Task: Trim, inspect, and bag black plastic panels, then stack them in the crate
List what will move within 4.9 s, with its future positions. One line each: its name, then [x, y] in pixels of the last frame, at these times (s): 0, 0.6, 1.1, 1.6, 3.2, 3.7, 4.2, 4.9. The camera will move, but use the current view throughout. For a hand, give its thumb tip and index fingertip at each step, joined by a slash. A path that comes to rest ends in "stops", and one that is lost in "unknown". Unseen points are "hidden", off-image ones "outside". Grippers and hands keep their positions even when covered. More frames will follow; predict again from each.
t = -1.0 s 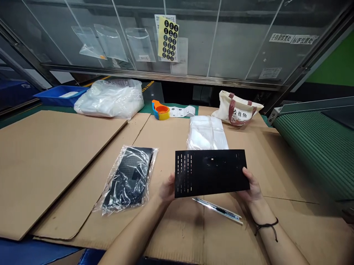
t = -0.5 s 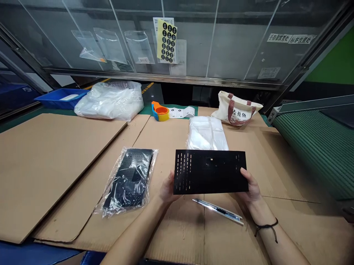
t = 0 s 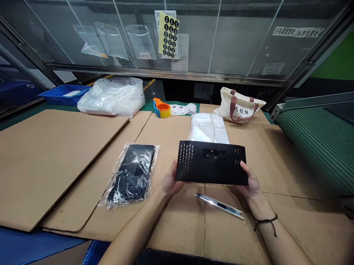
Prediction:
black slotted plastic panel: [212, 163] [212, 162] [211, 162] [208, 163] [209, 162] [209, 163] [200, 160] [256, 146]
left hand: [176, 158]/[190, 157] [187, 160]/[185, 162] [181, 155]/[185, 161] [177, 154]/[180, 159] [186, 170]/[173, 147] unknown
right hand: [238, 161]/[231, 157] [236, 160]/[232, 157] [239, 157]/[232, 155] [241, 161]/[227, 159] [231, 169]/[255, 158] [228, 168]/[247, 154] [220, 171]/[216, 167] [260, 160]/[255, 158]

